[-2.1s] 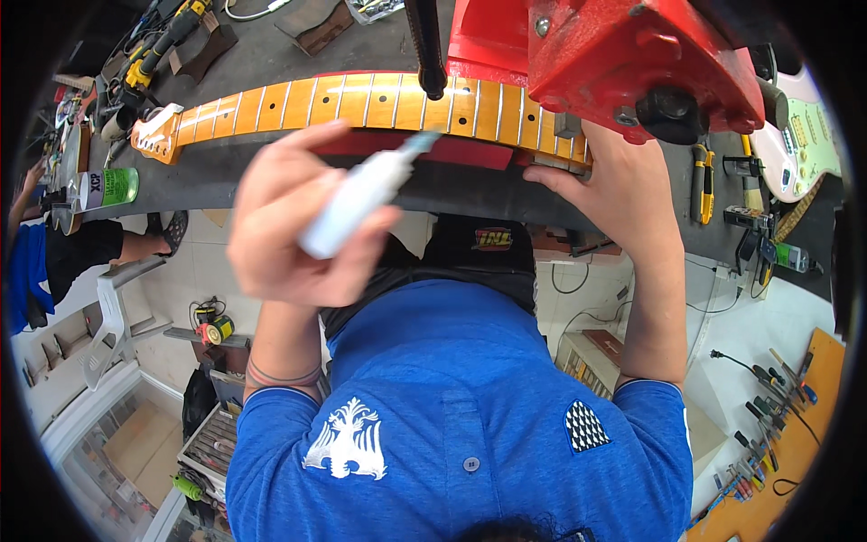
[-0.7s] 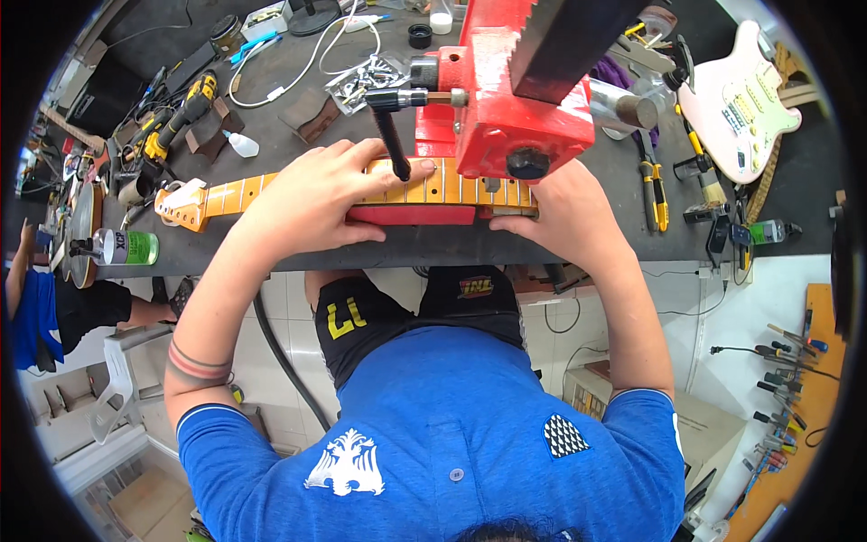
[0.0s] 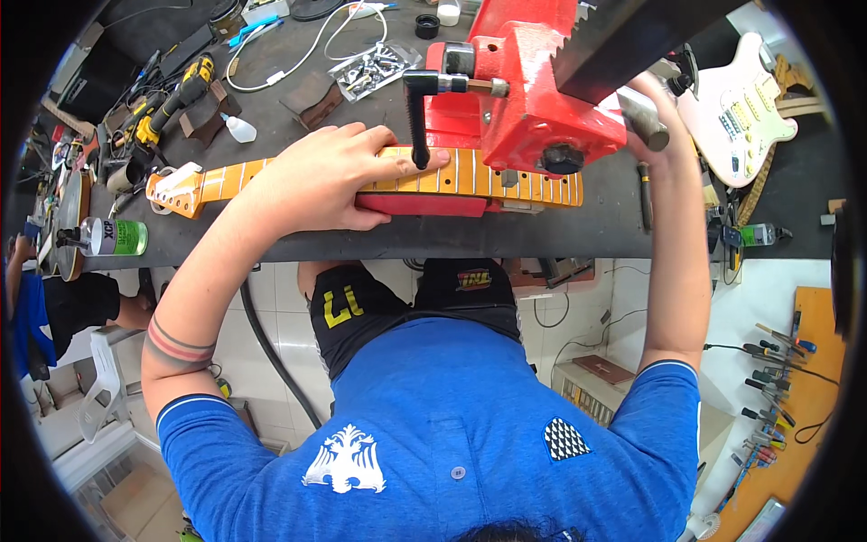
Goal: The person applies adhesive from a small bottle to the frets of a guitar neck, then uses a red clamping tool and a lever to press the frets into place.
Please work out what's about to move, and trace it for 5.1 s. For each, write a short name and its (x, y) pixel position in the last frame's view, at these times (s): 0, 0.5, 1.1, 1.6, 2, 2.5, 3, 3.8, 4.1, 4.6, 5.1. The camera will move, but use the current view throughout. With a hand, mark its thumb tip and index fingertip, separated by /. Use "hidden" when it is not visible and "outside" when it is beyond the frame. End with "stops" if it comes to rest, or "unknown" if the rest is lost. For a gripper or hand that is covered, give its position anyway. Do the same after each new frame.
maple guitar neck: (386, 173) (372, 180) (356, 177) (340, 182) (337, 179) stops
steel press lever with wooden grip: (650, 89) (684, 191) (693, 322) (642, 312) (630, 308) (633, 310) (624, 304) (620, 291) (624, 292) (650, 319) (639, 315)

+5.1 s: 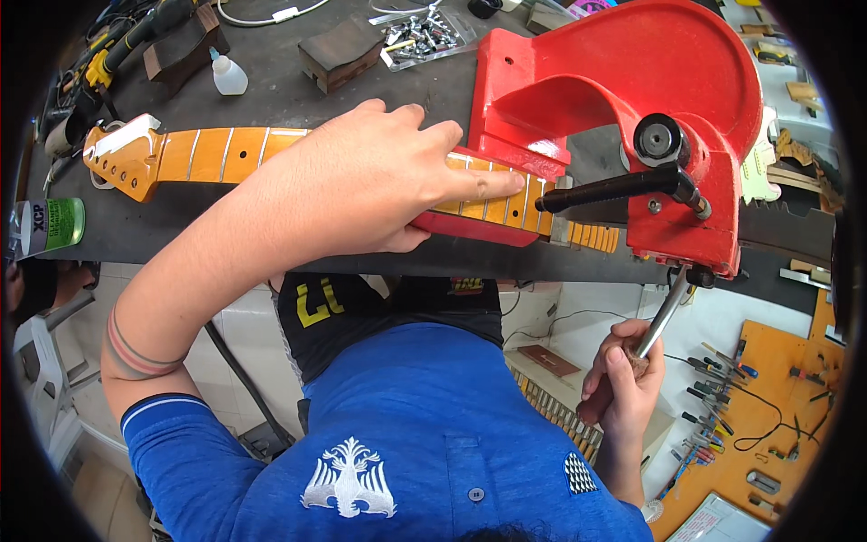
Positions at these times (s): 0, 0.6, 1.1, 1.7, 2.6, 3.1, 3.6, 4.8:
maple guitar neck: (373, 168) (367, 170) (363, 170) (333, 158) stops
steel press lever with wooden grip: (641, 350) (629, 333) (623, 330) (623, 332) hidden hidden (614, 293) (617, 280)
black locking handle: (606, 190) (606, 190) (606, 190) (606, 190) (696, 203) (681, 227) (805, 417) (756, 374)
left hand: (416, 213)/(517, 182) (412, 215)/(509, 180) (409, 219)/(510, 178) (428, 232)/(522, 152) (803, 377)/(802, 335) (713, 402)/(753, 390) (774, 364)/(735, 277) (675, 427)/(665, 332)
right hand: (612, 346)/(617, 327) (598, 318)/(605, 314) (599, 312)/(604, 308) (598, 313)/(601, 310) (586, 298)/(587, 291) (593, 299)/(595, 285) (581, 304)/(585, 289) (575, 307)/(580, 292)

